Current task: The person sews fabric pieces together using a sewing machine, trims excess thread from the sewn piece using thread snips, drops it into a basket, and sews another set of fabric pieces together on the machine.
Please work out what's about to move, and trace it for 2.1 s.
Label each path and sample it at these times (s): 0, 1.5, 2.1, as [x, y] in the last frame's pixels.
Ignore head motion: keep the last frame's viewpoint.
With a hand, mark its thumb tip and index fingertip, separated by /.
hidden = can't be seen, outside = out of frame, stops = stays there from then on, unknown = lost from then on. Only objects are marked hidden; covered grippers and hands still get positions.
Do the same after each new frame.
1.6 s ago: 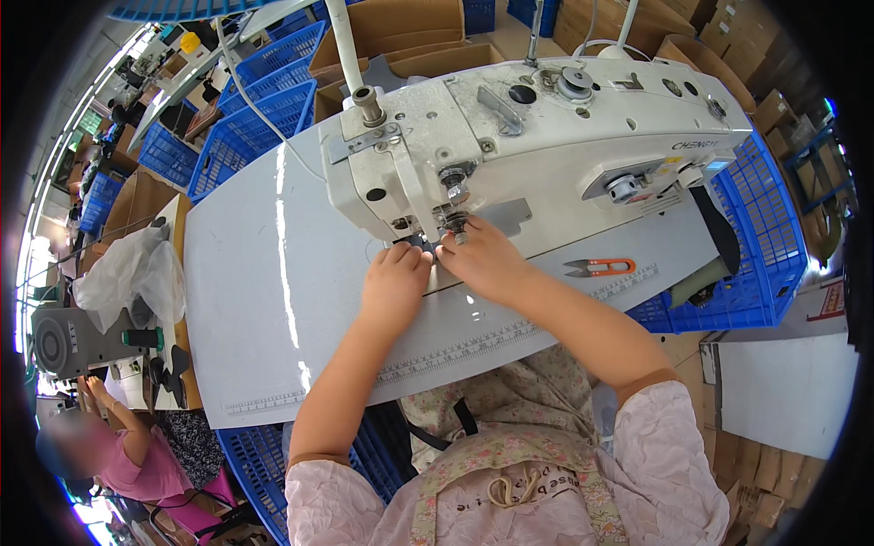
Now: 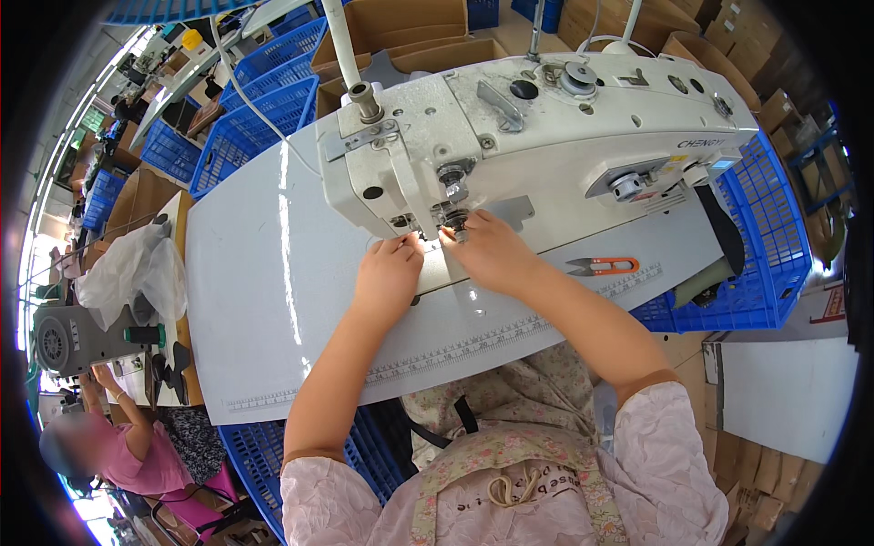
left hand: [414, 262]/[417, 248] [409, 255]/[411, 248] [393, 246]/[393, 241]
right hand: [467, 253]/[446, 237] [462, 252]/[454, 245] [607, 278]/[596, 254]

